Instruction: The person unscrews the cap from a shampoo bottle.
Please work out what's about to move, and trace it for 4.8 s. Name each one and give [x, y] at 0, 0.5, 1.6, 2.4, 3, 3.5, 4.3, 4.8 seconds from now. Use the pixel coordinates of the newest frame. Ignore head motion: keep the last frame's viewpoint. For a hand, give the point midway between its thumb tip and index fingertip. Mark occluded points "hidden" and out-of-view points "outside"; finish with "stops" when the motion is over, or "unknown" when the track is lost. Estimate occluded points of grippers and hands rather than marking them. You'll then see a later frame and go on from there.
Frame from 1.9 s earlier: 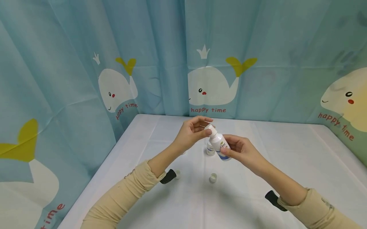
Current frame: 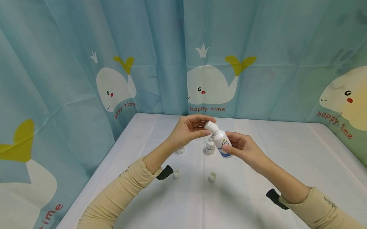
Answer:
white bottle with blue label: [222, 144] [223, 143] [235, 139] [239, 141] [244, 144] [245, 146] [245, 148] [246, 149]
small white bottle cap: [211, 127] [208, 126] [212, 131] [221, 144] [231, 159] [239, 172] [250, 183] [252, 182]
left hand: [211, 127] [209, 128] [213, 131] [221, 145] [231, 161] [240, 174] [251, 185] [254, 184]
right hand: [220, 141] [220, 141] [231, 138] [237, 141] [242, 144] [243, 146] [244, 148] [244, 149]

